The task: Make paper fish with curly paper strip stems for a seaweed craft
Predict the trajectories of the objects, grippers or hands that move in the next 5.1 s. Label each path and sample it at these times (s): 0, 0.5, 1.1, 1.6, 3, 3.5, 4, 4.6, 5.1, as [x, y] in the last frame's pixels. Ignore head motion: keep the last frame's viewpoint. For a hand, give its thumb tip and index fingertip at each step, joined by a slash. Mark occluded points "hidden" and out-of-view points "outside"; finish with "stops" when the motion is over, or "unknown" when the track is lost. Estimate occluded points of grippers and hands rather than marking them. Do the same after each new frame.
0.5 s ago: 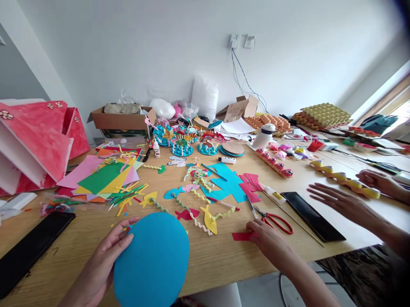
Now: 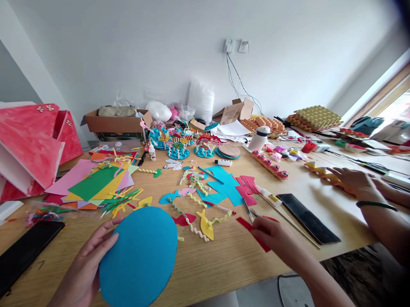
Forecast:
large blue paper disc: [139, 257] [135, 258] [131, 259] [134, 258] [101, 251] [68, 268] [81, 271] [80, 268] [90, 265]
red paper strip: [252, 233] [248, 195] stops
yellow paper fish with pale curly stem: [207, 226] [207, 226] [207, 226] [211, 220] [198, 158] [144, 178] stops
right hand: [253, 230]/[255, 236] [248, 191]/[247, 192] [227, 218]/[225, 220] [233, 214]/[237, 225] [210, 169]/[213, 172] [160, 179]/[163, 177] [161, 174]/[161, 171] [192, 212]/[194, 219] [200, 230]/[201, 236]

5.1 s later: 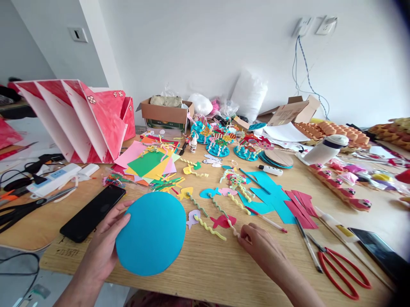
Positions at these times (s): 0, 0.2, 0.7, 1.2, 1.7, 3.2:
large blue paper disc: [151, 233] [152, 233] [171, 256] [175, 264] [178, 266] [178, 267]
left hand: [133, 212]/[132, 203] [134, 212]/[133, 203] [152, 223]/[153, 215] [157, 229]/[158, 220] [160, 231]/[161, 222] [160, 231]/[160, 222]
right hand: [243, 236]/[242, 242] [246, 237]/[245, 243] [238, 233]/[230, 227] [240, 236]/[231, 232] [243, 235]/[230, 226] [248, 232]/[242, 236]

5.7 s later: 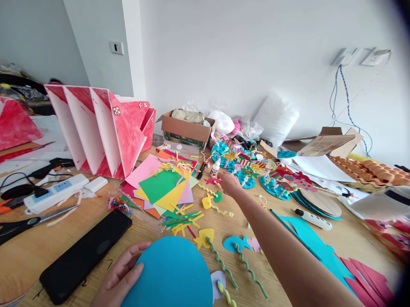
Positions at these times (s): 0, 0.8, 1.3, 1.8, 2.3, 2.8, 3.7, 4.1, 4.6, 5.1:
large blue paper disc: [169, 281] outside outside outside outside [130, 306] outside outside outside outside
lilac paper fish with yellow curly stem: [218, 283] [218, 283] [215, 283] [221, 298] [237, 202] [231, 200] stops
blue paper fish with green curly stem: [236, 244] [236, 244] [236, 244] [236, 244] [236, 244] [236, 244] [236, 242] [234, 238] [225, 225] [225, 225]
left hand: [143, 258]/[146, 247] [125, 280]/[125, 244] [127, 281]/[126, 250] [123, 272]/[123, 244] [109, 266]/[111, 244] [105, 264]/[109, 243] [107, 273]/[109, 248] [107, 270]/[109, 249] [102, 272]/[104, 250] [131, 293]/[133, 265]
right hand: [216, 181]/[217, 176] outside outside outside [256, 221]/[249, 217] [238, 210]/[239, 210] [256, 280]/[255, 284] [256, 274]/[255, 281] [235, 267]/[236, 270] [226, 266]/[227, 269]

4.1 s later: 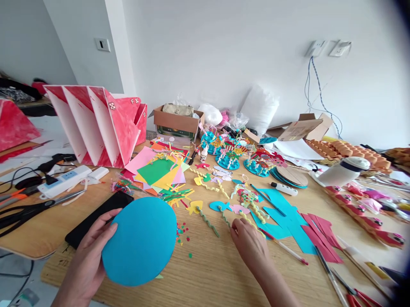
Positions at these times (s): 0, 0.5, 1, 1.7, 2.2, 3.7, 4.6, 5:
large blue paper disc: [140, 241] [137, 242] [161, 264] [230, 281] [235, 279] stops
blue paper fish with green curly stem: [219, 206] [211, 197] stops
left hand: [121, 219]/[119, 212] [116, 221]/[115, 213] [139, 232]/[138, 222] [207, 262]/[207, 239] [170, 254]/[173, 255] [156, 251]/[144, 257] [152, 249]/[145, 258] [150, 249]/[146, 258]
right hand: [234, 226]/[234, 232] [217, 223]/[219, 225] [212, 223]/[213, 226] [247, 229]/[249, 239] [246, 243]/[244, 252] [253, 256]/[240, 261] [247, 253]/[235, 256] [244, 253]/[235, 256]

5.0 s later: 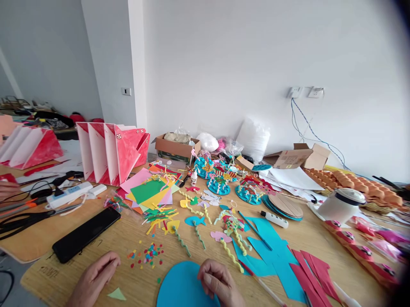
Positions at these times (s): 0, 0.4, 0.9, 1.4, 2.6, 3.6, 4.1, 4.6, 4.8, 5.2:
left hand: [120, 260]/[116, 272] [124, 258]/[115, 274] [124, 259]/[114, 274] [124, 260]/[115, 274] [132, 208]/[134, 208] stops
right hand: [205, 275]/[200, 282] [206, 274]/[201, 281] [204, 276]/[200, 283] [204, 277]/[199, 283] [203, 281]/[199, 288] [215, 277]/[207, 283] [212, 284]/[205, 288] [210, 303]/[200, 300] [209, 306]/[199, 303] outside/[197, 305]

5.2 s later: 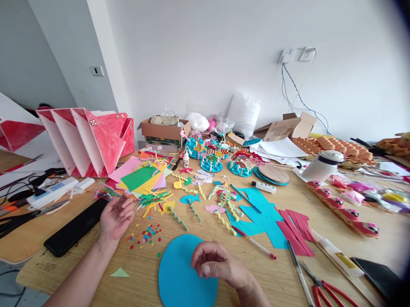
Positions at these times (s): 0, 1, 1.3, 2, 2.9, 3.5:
blue pencil: [245, 199] [245, 199] [245, 199] [245, 199] [247, 199] [273, 201]
left hand: [120, 199]/[124, 197] [124, 225]/[132, 225] [176, 284]/[183, 286] [181, 292]/[189, 286] [185, 303]/[192, 285] [187, 306]/[192, 285]
right hand: [203, 271]/[194, 270] [205, 267]/[196, 265] [211, 260]/[202, 257] [273, 247]/[267, 252] [261, 212]/[263, 210] [286, 217]/[286, 223]

